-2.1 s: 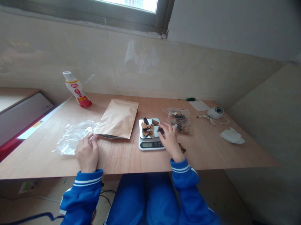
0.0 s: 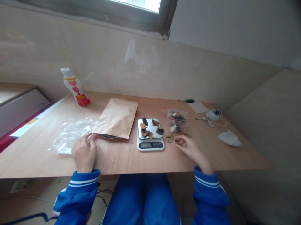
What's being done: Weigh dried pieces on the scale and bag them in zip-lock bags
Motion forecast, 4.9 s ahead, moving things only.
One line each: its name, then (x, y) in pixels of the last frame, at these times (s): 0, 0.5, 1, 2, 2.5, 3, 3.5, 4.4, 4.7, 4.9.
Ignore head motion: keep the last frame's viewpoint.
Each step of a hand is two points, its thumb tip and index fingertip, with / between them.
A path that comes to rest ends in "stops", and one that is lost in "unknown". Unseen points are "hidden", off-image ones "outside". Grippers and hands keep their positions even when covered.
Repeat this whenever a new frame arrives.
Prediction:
small dark dried piece: (178, 141) (151, 122) (151, 128) stops
curled tan dried piece: (170, 138) (170, 138) (170, 138) (170, 138) (170, 138) (170, 138) (170, 138) (148, 123) (145, 124) (145, 125)
oval tan dried piece: (143, 126) (143, 126) (143, 126) (143, 126) (143, 126) (148, 121) (182, 140) stops
right hand: (176, 143)/(174, 139) (150, 125)/(147, 121) (177, 132)/(174, 131) (178, 142)/(176, 141) (149, 127)/(151, 125) (148, 124)/(152, 123) (181, 142)/(184, 138) (148, 127)/(148, 122) (143, 127)/(144, 125) (145, 127)/(144, 124)

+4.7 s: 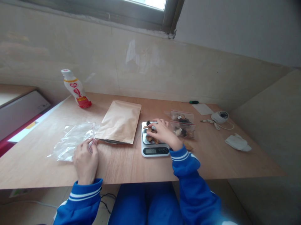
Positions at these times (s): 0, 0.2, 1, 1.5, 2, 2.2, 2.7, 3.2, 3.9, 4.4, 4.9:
clear zip-lock bag with red seal: (77, 141) (77, 141) (77, 141) (77, 141) (77, 141) (77, 141) (77, 141) (77, 141) (77, 141) (81, 138) (131, 128)
oval tan dried piece: (189, 148) (189, 148) (189, 148) (189, 148) hidden hidden hidden (177, 133) (152, 125) stops
long dark dried piece: (149, 123) (149, 123) (149, 123) (149, 123) (148, 124) (161, 115) (180, 150) stops
left hand: (95, 142)/(93, 139) (95, 142)/(94, 139) (95, 142)/(94, 139) (95, 142)/(94, 140) (96, 142)/(94, 139) (95, 142)/(94, 140) (95, 143)/(94, 140) (95, 143)/(94, 139) (96, 142)/(94, 139) (84, 143)/(84, 139) (124, 147)/(126, 138)
right hand: (148, 132)/(148, 129) (150, 132)/(149, 128) (182, 154)/(178, 152) (168, 135)/(164, 133) (151, 120)/(150, 121) (165, 115)/(164, 116) (183, 149)/(180, 148) (176, 137)/(173, 129) (176, 127)/(171, 127) (189, 153)/(185, 150) (159, 154)/(158, 141)

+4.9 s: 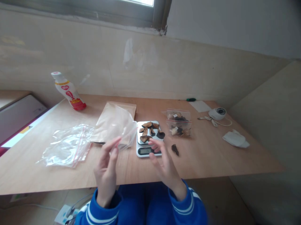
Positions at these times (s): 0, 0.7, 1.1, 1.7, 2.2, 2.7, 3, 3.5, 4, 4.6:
clear zip-lock bag with red seal: (119, 129) (132, 154) (116, 153) (116, 153) (115, 152) (116, 152) (117, 152) (117, 152) (117, 152) (120, 162)
left hand: (114, 149)/(117, 139) (124, 157)/(121, 151) (107, 159)/(100, 157) (107, 157)/(103, 155) (107, 156)/(103, 154) (108, 156)/(103, 154) (108, 156)/(103, 153) (108, 156)/(103, 153) (109, 155)/(104, 152) (119, 158)/(115, 154)
right hand: (152, 154)/(151, 141) (143, 152)/(139, 147) (152, 128)/(148, 127) (145, 121)/(142, 121) (155, 118)/(151, 119) (158, 121)/(156, 121) (160, 130)/(161, 131) (158, 131)/(158, 132) (161, 135)/(160, 133) (158, 139)/(157, 134)

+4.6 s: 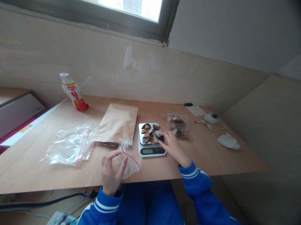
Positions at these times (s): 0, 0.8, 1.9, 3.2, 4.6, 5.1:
clear zip-lock bag with red seal: (127, 159) (128, 165) (128, 163) (127, 165) (122, 174) (122, 174)
brown kraft paper pouch: (117, 124) (117, 124) (117, 124) (117, 124) (121, 118) (120, 123)
round dark dried piece: (161, 138) (177, 144) stops
left hand: (124, 156)/(120, 152) (126, 160)/(120, 155) (125, 160)/(121, 156) (126, 161)/(121, 158) (111, 125)/(112, 121) (111, 123)/(111, 120)
right hand: (159, 140)/(158, 135) (174, 154)/(173, 147) (178, 147)/(175, 145) (177, 149)/(174, 146) (171, 149)/(166, 147) (122, 141)/(120, 143)

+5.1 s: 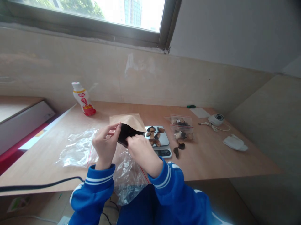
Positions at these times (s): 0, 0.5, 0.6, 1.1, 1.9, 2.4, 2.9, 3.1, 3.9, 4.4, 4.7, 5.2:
clear zip-lock bag with red seal: (129, 177) (129, 177) (129, 177) (129, 177) (129, 177) (129, 177) (128, 174) (128, 175) (130, 171) stops
brown kraft paper pouch: (127, 126) (129, 126) (130, 126) (133, 125) (130, 122) stops
long dark dried piece: (176, 152) (176, 152) (176, 152) (176, 152) (176, 152) (176, 152) (176, 152) (176, 152) (176, 151) (162, 140) stops
left hand: (119, 126)/(119, 124) (123, 133)/(123, 129) (124, 133)/(124, 129) (125, 132)/(125, 128) (121, 134)/(121, 132) (119, 141)/(121, 134) (134, 170)/(133, 163) (135, 173)/(133, 162) (135, 168)/(133, 159) stops
right hand: (129, 143)/(127, 145) (128, 134)/(126, 127) (130, 134)/(127, 127) (131, 139)/(128, 140) (167, 139)/(166, 139) (144, 171)/(144, 163) (145, 173)/(142, 169) (146, 174)/(141, 171) (179, 155)/(176, 153) (164, 144)/(162, 143) (171, 148)/(167, 145) (179, 155)/(174, 153)

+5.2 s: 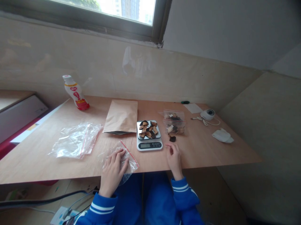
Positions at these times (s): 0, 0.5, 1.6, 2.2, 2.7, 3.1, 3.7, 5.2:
clear zip-lock bag with red seal: (122, 161) (121, 161) (138, 124) (136, 128) (138, 128) (138, 128) (139, 128) (141, 128)
left hand: (127, 159)/(126, 152) (127, 160)/(126, 152) (132, 129)/(129, 121) (132, 130)/(127, 128) (133, 130)/(130, 128) (133, 130)/(130, 128) (135, 131)/(131, 128) (134, 131)/(130, 130)
right hand: (169, 147)/(165, 146) (168, 148)/(164, 147) (150, 136)/(150, 126) (151, 133)/(147, 128) (151, 118)/(150, 111) (153, 121)/(149, 117) (149, 131)/(149, 126) (147, 123)/(145, 116)

